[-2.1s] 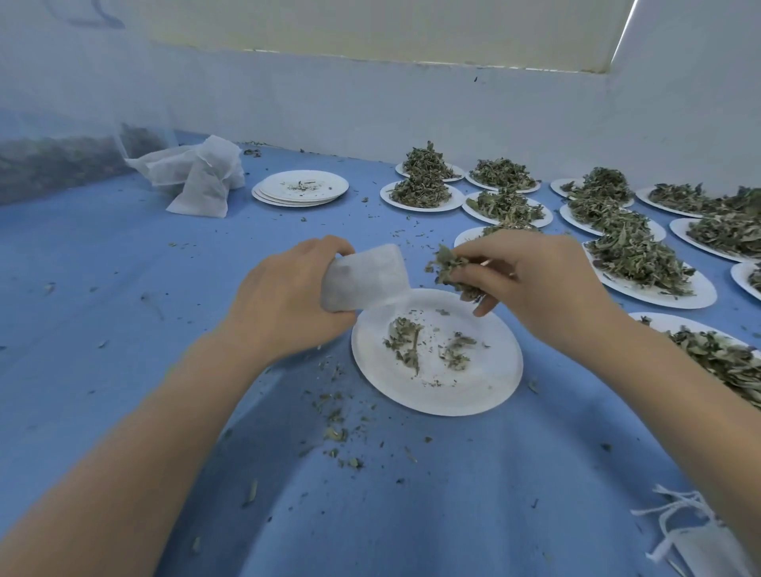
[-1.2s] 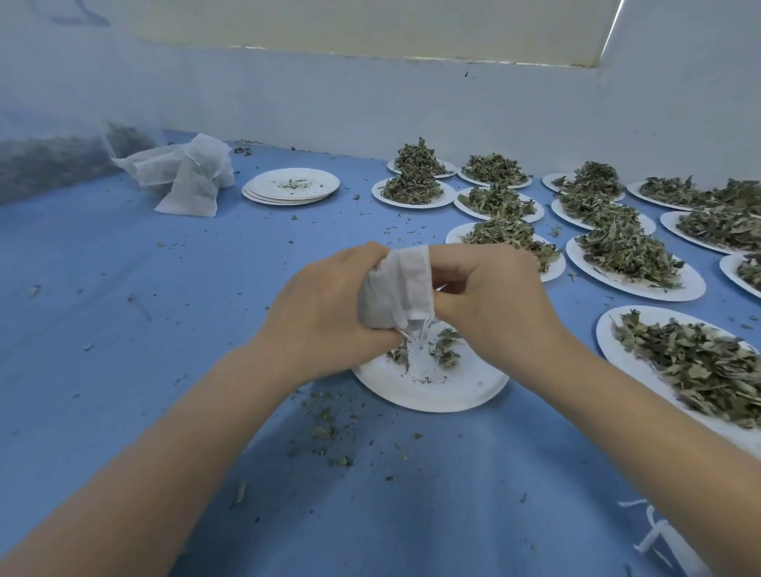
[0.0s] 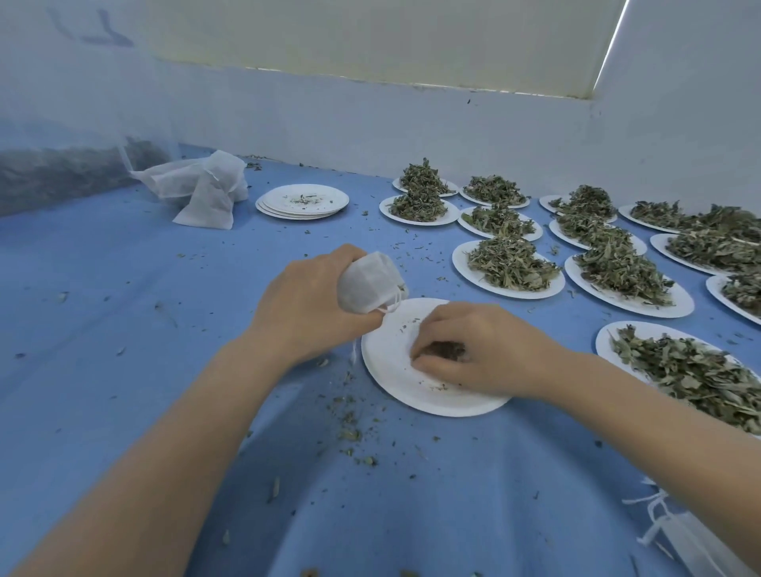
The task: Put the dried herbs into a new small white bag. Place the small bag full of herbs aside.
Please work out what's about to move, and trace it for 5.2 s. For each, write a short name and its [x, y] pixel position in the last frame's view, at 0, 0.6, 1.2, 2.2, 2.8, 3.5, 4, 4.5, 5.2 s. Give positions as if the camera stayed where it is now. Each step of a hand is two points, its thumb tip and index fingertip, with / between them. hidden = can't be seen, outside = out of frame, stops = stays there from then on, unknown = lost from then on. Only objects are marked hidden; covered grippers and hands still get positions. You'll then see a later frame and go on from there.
small white drawstring bag: [366, 285] [374, 301] [384, 310] [391, 300] [384, 291] [369, 294] [255, 171] [231, 183] [230, 192]
white paper plate: [428, 357] [428, 357] [428, 357] [428, 357] [428, 357] [436, 355] [337, 208] [295, 188] [305, 196]
left hand: [389, 307]/[372, 265] [387, 323]/[381, 279] [400, 333]/[393, 300] [419, 331]/[417, 280] [416, 315]/[399, 267] [391, 313]/[365, 284] [288, 188]/[244, 170] [241, 199]/[204, 175] [339, 218]/[331, 192]
right hand: [415, 362]/[407, 356] [418, 370]/[412, 360] [396, 303]/[380, 294] [421, 286]/[387, 282] [434, 254]/[414, 245] [415, 418]/[445, 300] [316, 253]/[364, 200] [276, 209]/[319, 189] [328, 235]/[354, 187]

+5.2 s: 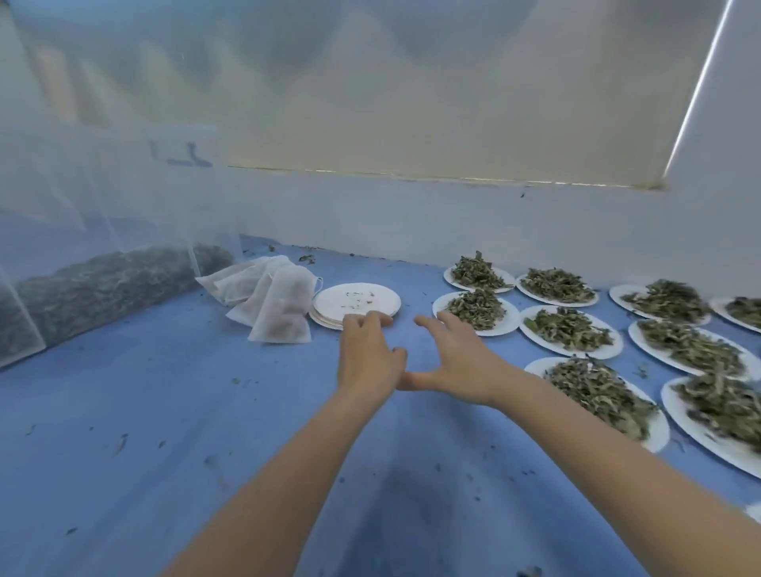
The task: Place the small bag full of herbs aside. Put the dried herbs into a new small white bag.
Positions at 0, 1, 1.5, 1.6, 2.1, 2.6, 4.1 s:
white paper plate: [598, 402] [577, 403] [543, 446] [541, 461] [575, 501] [569, 507] [569, 507]
small white drawstring bag: hidden hidden hidden hidden outside outside [530, 450]
heap of dried herbs: [598, 394] [581, 396] [547, 437] [545, 451] [603, 491] [577, 498] [577, 498]
left hand: [396, 347]/[388, 317] [543, 393]/[525, 389] [488, 446]/[490, 416] [485, 468]/[486, 434] outside/[612, 500] outside [617, 362]/[639, 380]
right hand: [387, 379]/[412, 313] [607, 473]/[618, 360] [583, 566]/[588, 392] outside/[585, 408] outside/[692, 469] outside [586, 422]/[581, 448]

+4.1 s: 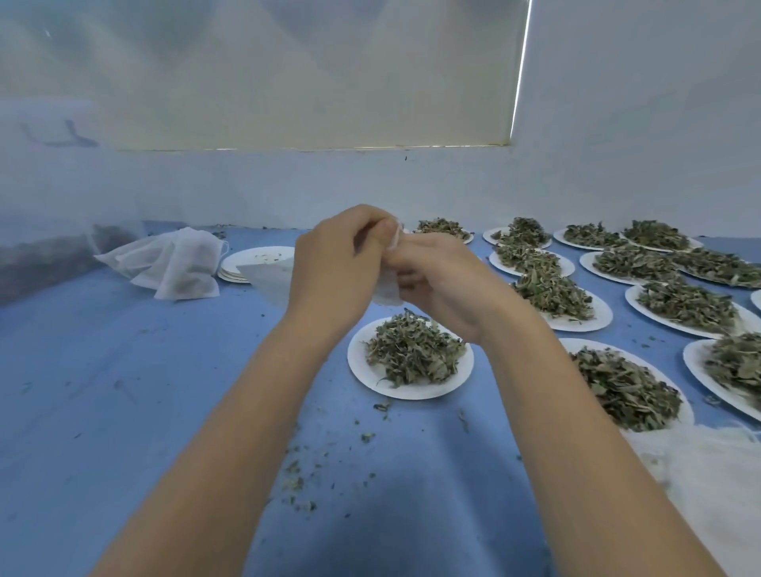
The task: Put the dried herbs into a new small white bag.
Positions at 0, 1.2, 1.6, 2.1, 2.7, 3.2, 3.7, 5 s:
small white drawstring bag: [333, 280] [375, 279] [371, 287] [353, 328] [350, 317] [370, 320] [364, 309] [375, 311]
left hand: [387, 219]/[402, 229] [412, 321]/[420, 253] [366, 307]/[361, 263] [359, 341]/[353, 300] [361, 334]/[348, 293] [385, 336]/[370, 296] [385, 325]/[370, 298] [390, 330]/[381, 289]
right hand: [377, 265]/[367, 275] [413, 244]/[370, 248] [403, 252]/[392, 271] [401, 336]/[411, 316] [402, 291]/[397, 281] [379, 316]/[386, 292] [400, 302]/[376, 298] [380, 308]/[391, 277]

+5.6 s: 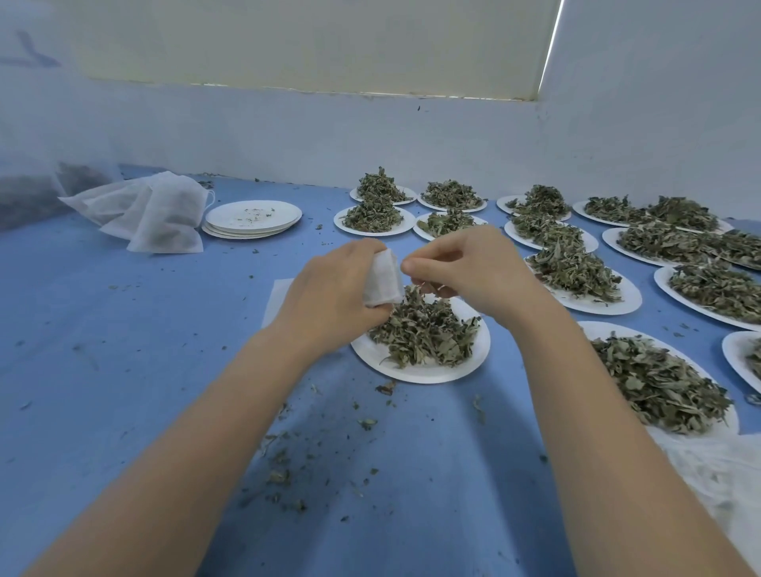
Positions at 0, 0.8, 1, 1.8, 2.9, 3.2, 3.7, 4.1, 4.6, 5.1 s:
small white drawstring bag: [380, 280] [385, 277] [389, 282] [348, 279] [353, 284] [370, 286] [372, 283] [375, 290] [357, 270] [368, 295]
left hand: [394, 301]/[385, 246] [397, 304]/[401, 258] [401, 313]/[406, 252] [329, 308]/[338, 267] [335, 312]/[346, 266] [361, 317]/[365, 270] [384, 305]/[377, 264] [383, 311]/[379, 278] [370, 289]/[361, 261] [389, 317]/[392, 270]
right hand: [403, 264]/[403, 273] [392, 266]/[378, 267] [389, 270]/[374, 257] [386, 339]/[393, 301] [429, 255]/[403, 260] [391, 269]/[391, 250] [391, 275]/[379, 266] [385, 281]/[382, 260] [394, 282]/[388, 256] [376, 298]/[347, 302]

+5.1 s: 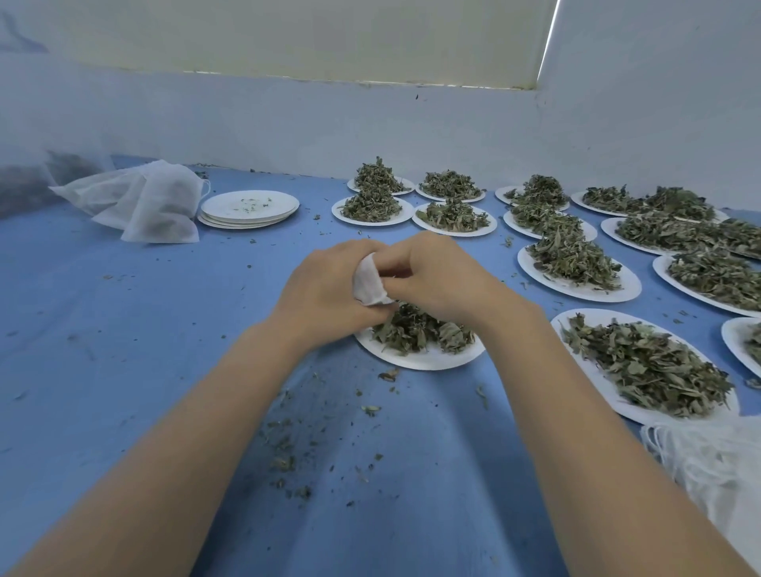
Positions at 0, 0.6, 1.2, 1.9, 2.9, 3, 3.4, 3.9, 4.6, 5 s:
small white drawstring bag: [370, 282] [338, 256] [337, 266] [371, 280] [378, 278] [380, 278] [383, 280] [348, 269] [345, 260] [352, 269]
heap of dried herbs: [421, 328] [421, 328] [413, 323] [429, 326] [429, 326] [429, 326] [429, 326] [421, 317] [408, 318] [416, 305]
left hand: [391, 304]/[394, 257] [350, 281]/[343, 230] [349, 289]/[343, 244] [388, 305]/[380, 254] [405, 303]/[396, 262] [406, 305]/[397, 259] [404, 313]/[404, 251] [362, 295]/[353, 250] [353, 284]/[345, 241] [352, 293]/[355, 244]
right hand: [378, 285]/[349, 289] [391, 251]/[372, 241] [377, 307]/[373, 297] [390, 282]/[380, 261] [391, 283]/[359, 281] [399, 285]/[366, 267] [399, 291]/[362, 279] [391, 336]/[396, 320] [402, 325]/[416, 319] [426, 279]/[416, 279]

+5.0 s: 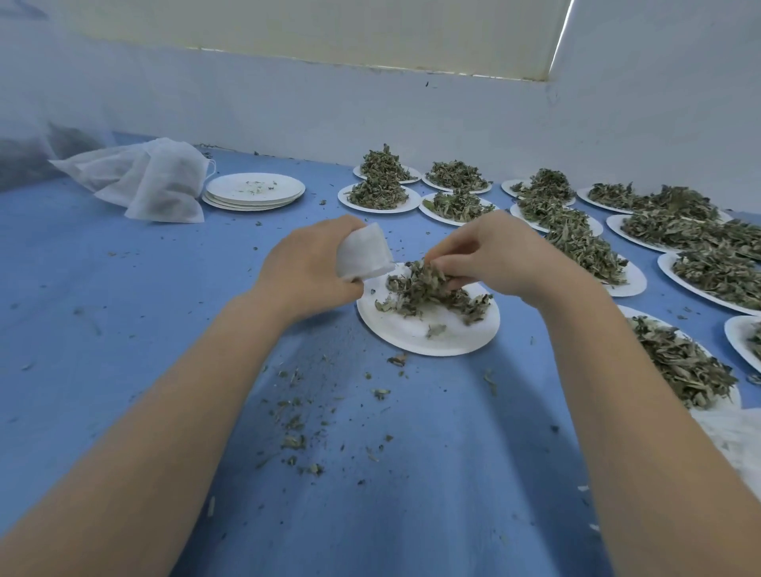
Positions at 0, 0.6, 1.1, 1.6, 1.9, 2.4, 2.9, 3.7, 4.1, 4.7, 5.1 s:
small white drawstring bag: [363, 253] [385, 262] [382, 252] [389, 250] [383, 241] [385, 255] [393, 263] [360, 243] [356, 246] [365, 264] [389, 274]
left hand: [362, 277]/[366, 228] [390, 293]/[399, 241] [400, 277]/[393, 234] [416, 276]/[405, 242] [417, 260]/[397, 239] [406, 275]/[398, 238] [413, 290]/[408, 250] [354, 273]/[358, 227] [354, 277]/[355, 238] [360, 288]/[365, 246] [374, 296]/[391, 245]
right hand: [437, 265]/[427, 265] [412, 248]/[394, 242] [397, 239]/[383, 243] [407, 254]/[377, 240] [440, 234]/[421, 212] [405, 252]/[390, 245] [415, 273]/[377, 260] [412, 244]/[405, 248] [402, 321]/[392, 288] [427, 281]/[425, 282] [416, 274]/[405, 269]

